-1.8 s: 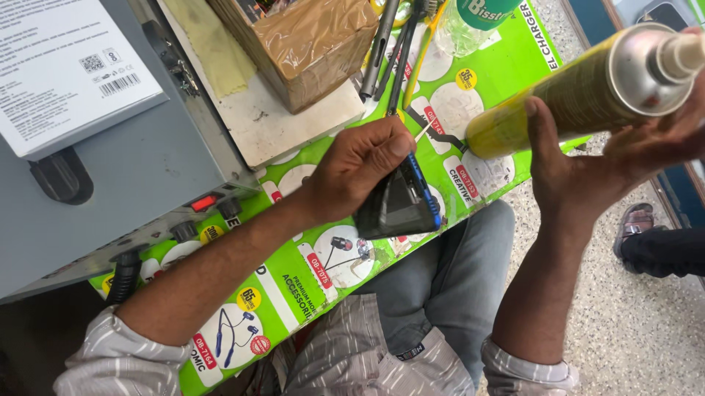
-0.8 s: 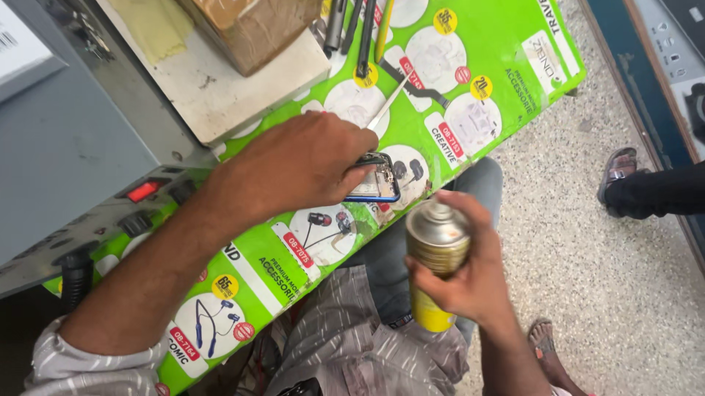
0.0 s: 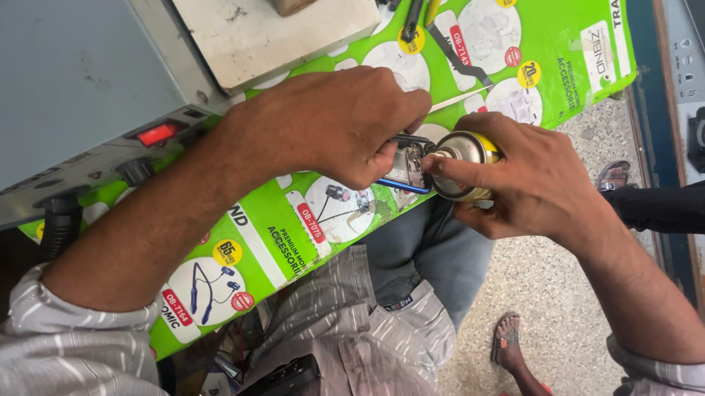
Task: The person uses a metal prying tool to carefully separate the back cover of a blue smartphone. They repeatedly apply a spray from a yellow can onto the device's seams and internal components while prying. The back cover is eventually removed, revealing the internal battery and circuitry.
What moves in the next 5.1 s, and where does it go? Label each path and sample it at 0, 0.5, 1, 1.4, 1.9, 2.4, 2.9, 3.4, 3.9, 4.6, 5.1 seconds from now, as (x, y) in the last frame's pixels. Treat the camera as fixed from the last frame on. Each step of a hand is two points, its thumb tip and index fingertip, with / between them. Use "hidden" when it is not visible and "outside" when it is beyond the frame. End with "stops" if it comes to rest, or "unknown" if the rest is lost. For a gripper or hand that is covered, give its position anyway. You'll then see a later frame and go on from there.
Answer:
yellow spray can: (468, 165) (461, 160) (463, 156) (467, 154) (470, 154) (474, 155) (472, 154) (620, 75) (607, 74) (679, 58) (679, 58)
opened blue smartphone: (399, 165) (398, 164) (399, 165) (401, 167) (404, 167) (405, 169) (405, 168) (405, 170) (430, 186) (471, 189) (479, 183)
left hand: (387, 151)/(396, 122) (383, 149)/(402, 114) (384, 149)/(396, 119) (384, 154)/(395, 121) (386, 155)/(400, 120) (383, 151)/(395, 126) (384, 150)/(401, 125) (381, 154)/(388, 132) (404, 170)/(427, 150) (430, 175)/(464, 158) (487, 200)/(509, 141)
right hand: (461, 207)/(432, 164) (452, 200)/(435, 153) (456, 197)/(442, 148) (455, 194)/(443, 145) (450, 191)/(443, 149) (451, 192)/(443, 147) (450, 191)/(440, 150) (629, 61)/(672, 25) (630, 69)/(665, 53) (467, 253)/(572, 162) (433, 213)/(508, 116)

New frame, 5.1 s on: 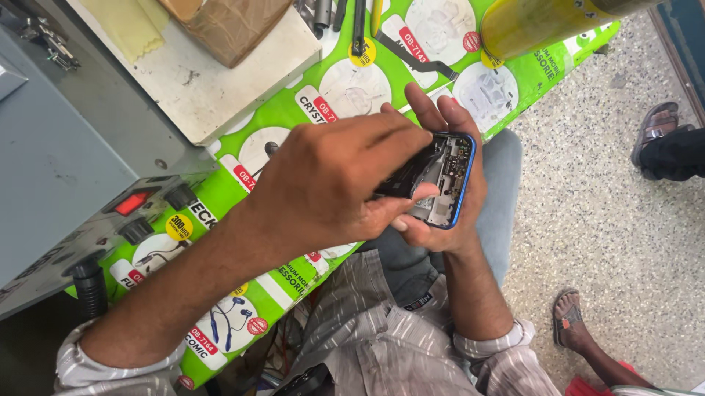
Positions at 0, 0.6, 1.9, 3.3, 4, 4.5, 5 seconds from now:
opened blue smartphone: (424, 179) (418, 184) (418, 187) (420, 194) (412, 202) (416, 211) (409, 216)
black phone battery: (410, 174) (401, 158) (418, 166) (409, 177) (421, 173) (423, 172) (418, 177)
left hand: (431, 196)/(431, 136) (424, 175)/(432, 137) (408, 172)/(417, 153) (427, 190)/(439, 137) (413, 183)/(423, 150) (392, 186)/(420, 161) (412, 191)/(418, 165)
right hand: (391, 215)/(448, 103) (361, 217)/(435, 137) (369, 220)/(441, 158) (382, 244)/(436, 125) (359, 253)/(444, 156) (379, 258)/(440, 162) (381, 260)/(433, 164)

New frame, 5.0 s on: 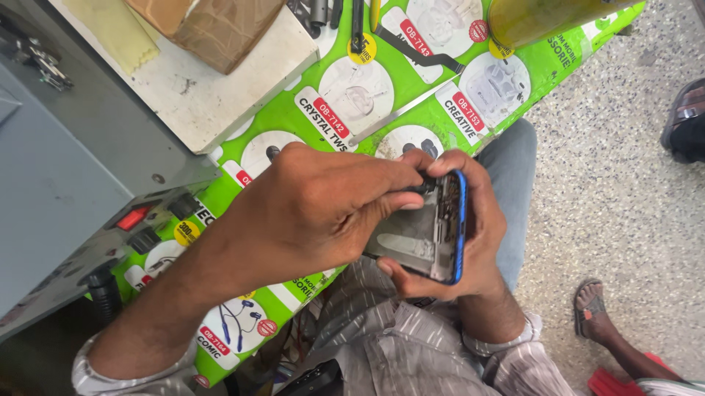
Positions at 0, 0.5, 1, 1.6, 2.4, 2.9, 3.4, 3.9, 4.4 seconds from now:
opened blue smartphone: (408, 225) (411, 218) (452, 195) (434, 206) (440, 186) (422, 205) (419, 240) (420, 246) (409, 242)
black phone battery: (414, 187) (398, 199) (435, 177) (413, 171) (434, 167) (414, 184) (418, 206) (403, 209) (389, 212)
left hand: (408, 201)/(414, 175) (416, 215)/(418, 169) (408, 210)/(433, 151) (400, 201)/(415, 162) (399, 196)/(418, 164) (431, 195)/(425, 145) (421, 223)/(425, 173) (423, 224)/(429, 197) (413, 226)/(424, 197)
right hand: (381, 268)/(434, 169) (375, 263)/(443, 159) (441, 239)/(494, 130) (447, 230)/(465, 131) (428, 226)/(471, 125) (398, 252)/(449, 148) (390, 247)/(439, 170) (390, 256)/(439, 175) (383, 277)/(439, 169)

